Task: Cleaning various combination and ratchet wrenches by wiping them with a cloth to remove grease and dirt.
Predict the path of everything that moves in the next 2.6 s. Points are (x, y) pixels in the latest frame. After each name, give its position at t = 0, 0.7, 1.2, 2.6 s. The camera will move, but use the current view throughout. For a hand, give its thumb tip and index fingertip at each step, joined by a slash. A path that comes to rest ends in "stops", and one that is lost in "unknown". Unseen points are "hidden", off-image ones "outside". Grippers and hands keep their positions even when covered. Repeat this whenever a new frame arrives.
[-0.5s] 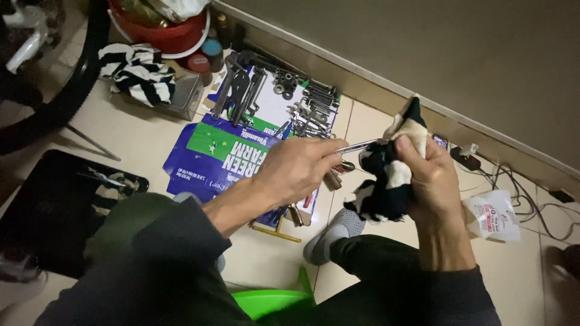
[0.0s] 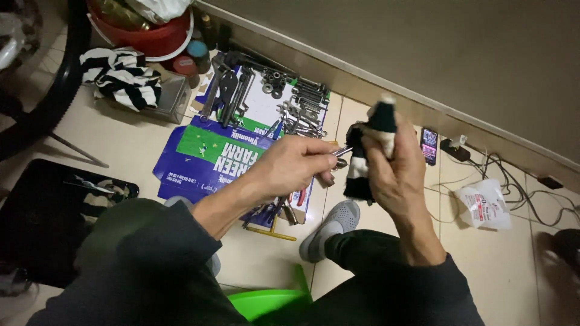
black and white striped cloth: (372, 150) (381, 157) (381, 157) (374, 165)
left hand: (333, 159)/(340, 151) (334, 170)/(340, 162) (335, 165)/(343, 163) (330, 161)/(337, 171)
right hand: (364, 141)/(375, 115) (374, 125)/(378, 134) (380, 129)/(385, 129) (382, 137)/(377, 137)

